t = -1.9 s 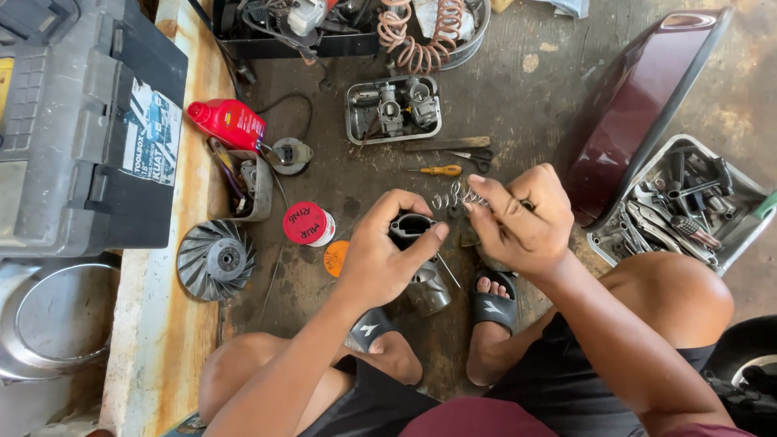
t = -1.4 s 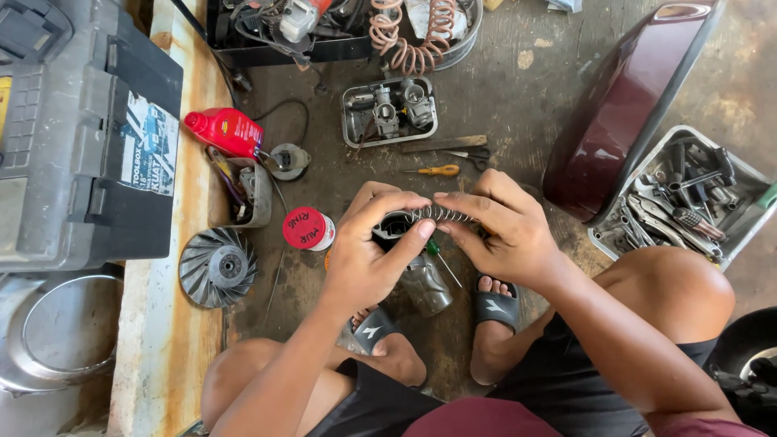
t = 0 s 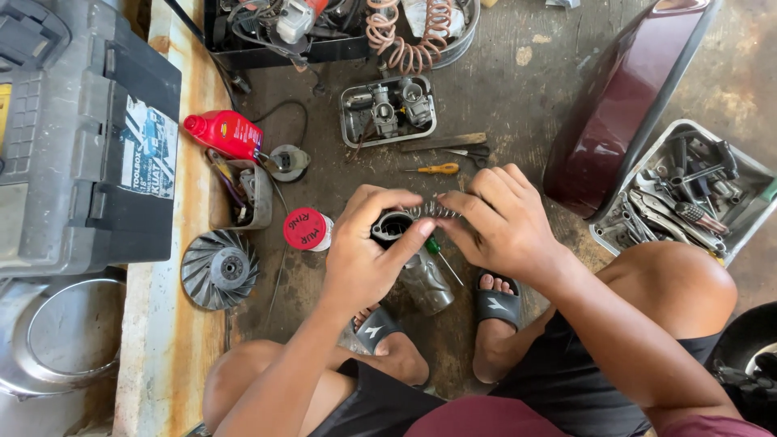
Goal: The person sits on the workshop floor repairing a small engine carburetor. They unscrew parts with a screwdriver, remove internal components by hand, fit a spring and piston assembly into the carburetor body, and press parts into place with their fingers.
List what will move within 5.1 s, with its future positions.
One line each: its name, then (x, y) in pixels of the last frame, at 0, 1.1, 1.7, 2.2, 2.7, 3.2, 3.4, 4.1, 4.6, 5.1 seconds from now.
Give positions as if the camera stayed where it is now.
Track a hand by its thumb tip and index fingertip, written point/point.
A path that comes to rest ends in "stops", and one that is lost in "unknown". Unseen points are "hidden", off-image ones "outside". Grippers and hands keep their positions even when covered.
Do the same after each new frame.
metal carburetor body: (395, 231) (399, 242) (395, 240) (383, 237) (390, 236) (395, 241) (395, 238) (398, 244) (403, 245) (411, 252)
thin steel coil spring: (431, 211) (428, 228) (443, 229) (419, 210) (426, 206) (445, 172) (447, 171) (435, 200) (430, 191) (414, 202)
left hand: (432, 224)/(419, 199) (436, 248)/(437, 217) (427, 236)/(426, 215) (406, 217)/(405, 195) (413, 218)/(411, 195) (415, 222)/(415, 205) (410, 215)/(410, 200) (404, 209)/(406, 193) (400, 205)/(401, 183) (406, 208)/(408, 183)
right hand: (440, 214)/(442, 197) (451, 239)/(448, 236) (438, 250)/(438, 226) (474, 193)/(453, 182) (439, 219)/(435, 202) (453, 187)/(438, 181) (459, 183)/(438, 185) (431, 223)/(426, 192) (439, 211)/(444, 182) (420, 217)/(429, 198)

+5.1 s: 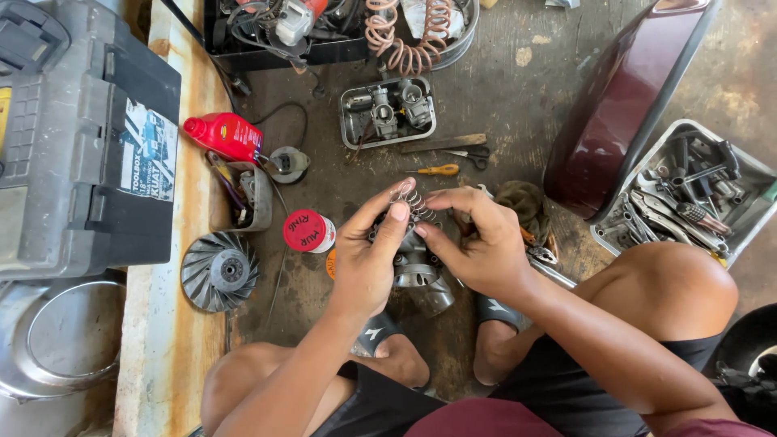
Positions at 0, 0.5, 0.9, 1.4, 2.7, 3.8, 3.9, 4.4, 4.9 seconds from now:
metal carburetor body: (413, 255) (408, 255) (409, 256) (403, 251) (395, 253) (395, 245) (395, 244) stops
thin steel coil spring: (415, 205) (426, 213) (428, 210) (419, 212) (413, 203) (409, 188) stops
left hand: (407, 211)/(410, 186) (407, 219)/(413, 199) (414, 227)/(417, 197) (401, 218)/(410, 203) (400, 212)/(406, 186) (401, 205)/(397, 176) (406, 209)/(396, 170) (395, 200)/(400, 179) (394, 196)/(404, 185)
right hand: (421, 220)/(431, 201) (436, 220)/(434, 200) (443, 215)/(437, 199) (469, 207)/(444, 169) (436, 209)/(429, 197) (436, 196)/(431, 189) (438, 190)/(433, 198) (428, 200)/(430, 189) (427, 208)/(420, 184)

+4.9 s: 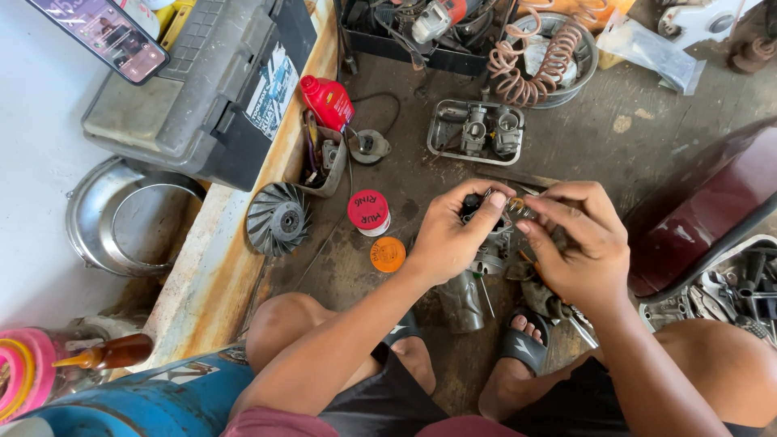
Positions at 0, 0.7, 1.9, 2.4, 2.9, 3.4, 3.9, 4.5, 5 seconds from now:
metal carburetor body: (486, 243) (485, 250) (481, 243) (488, 245) (487, 251) (489, 268) (492, 276) (499, 288) (498, 289)
thin steel coil spring: (511, 204) (510, 216) (506, 215) (514, 215) (512, 210) (527, 225) (537, 230) stops
left hand: (499, 203)/(510, 197) (506, 201)/(514, 203) (495, 209)/(505, 206) (501, 224)/(515, 202) (491, 208)/(508, 199) (502, 219)/(516, 214) (502, 224)/(517, 218) (520, 240)/(535, 251) (520, 248)/(531, 241)
right hand: (524, 225)/(530, 200) (528, 230)/(524, 216) (520, 232)/(533, 224) (536, 232)/(547, 225) (565, 221)/(537, 199) (543, 230)/(530, 208) (534, 237)/(525, 217) (545, 236)/(524, 220) (547, 235)/(533, 225)

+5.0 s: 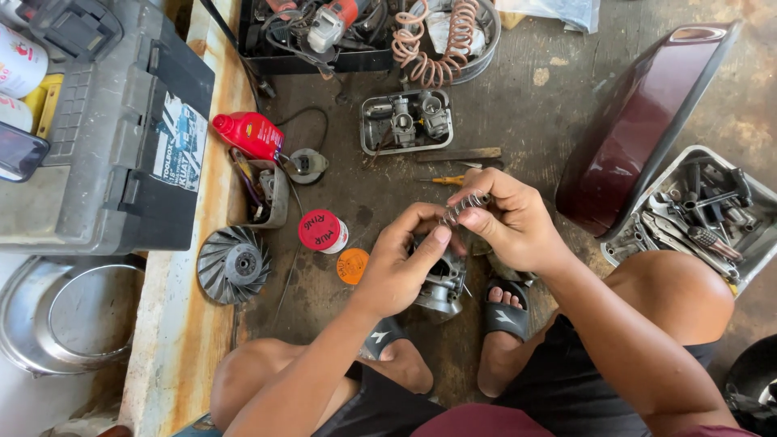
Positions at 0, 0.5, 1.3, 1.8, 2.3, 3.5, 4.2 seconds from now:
thin steel coil spring: (464, 209) (463, 198) (438, 209) (449, 210) (442, 219) (443, 229) (436, 224)
left hand: (447, 232)/(458, 222) (420, 211)/(437, 201) (418, 210)/(428, 206) (429, 220)/(437, 200) (416, 208)/(436, 214) (424, 210)/(441, 226) (416, 216)/(437, 217)
right hand: (469, 212)/(457, 205) (468, 200)/(447, 212) (443, 227)/(442, 203) (453, 217)/(442, 195) (450, 230)/(437, 207) (448, 244)/(442, 222) (479, 208)/(477, 191)

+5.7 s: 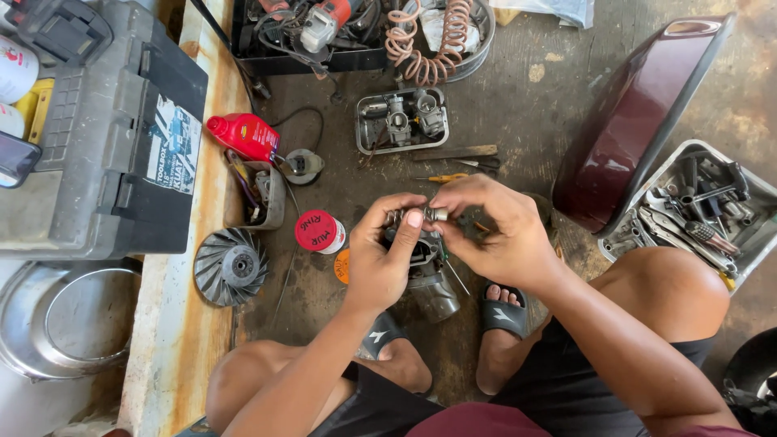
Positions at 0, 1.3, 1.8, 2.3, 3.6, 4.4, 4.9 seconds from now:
metal carburetor body: (416, 251) (408, 240) (406, 239) (403, 239) (407, 244) (446, 239) (436, 228)
thin steel coil spring: (419, 215) (423, 215) (416, 212) (435, 195) (453, 214) (496, 160) (498, 168)
left hand: (416, 216)/(421, 202) (419, 214)/(423, 205) (420, 216)/(417, 193) (408, 215)/(412, 194) (384, 213)/(419, 195) (456, 263)/(441, 190) (456, 241)/(446, 202)
right hand: (436, 221)/(435, 199) (436, 221)/(442, 213) (438, 222)/(441, 214) (446, 215)/(433, 185) (444, 230)/(440, 212) (490, 171)/(491, 173) (481, 185)/(490, 180)

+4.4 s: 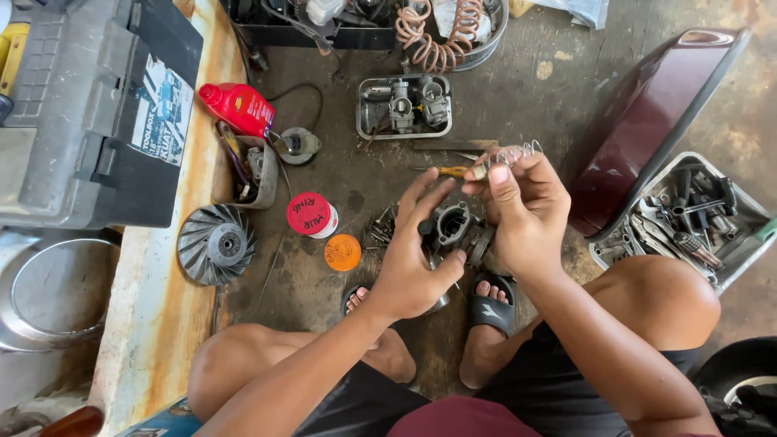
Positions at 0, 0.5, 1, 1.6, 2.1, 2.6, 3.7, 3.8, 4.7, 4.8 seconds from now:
metal carburetor body: (453, 233) (443, 221) (421, 204) (416, 201) (415, 201) (414, 207) (377, 206) (377, 206) (379, 196) (377, 199)
thin steel coil spring: (510, 155) (513, 164) (477, 206) (503, 214) (495, 218) hidden hidden hidden hidden hidden
left hand: (461, 258)/(451, 182) (462, 235)/(455, 195) (441, 219)/(441, 180) (447, 206)/(425, 184) (442, 204)/(421, 179) (428, 224)/(425, 170) (382, 210)/(393, 191) (383, 229)/(395, 191) (389, 202)/(408, 192) (403, 199)/(410, 195)
right hand: (502, 166)/(503, 168) (494, 180)/(503, 175) (457, 223)/(469, 193) (482, 215)/(494, 194) (481, 223)/(467, 208) (458, 193)/(444, 188) (421, 203)/(413, 200) (420, 205)/(414, 201) (421, 201)/(411, 201) (419, 199)/(404, 207)

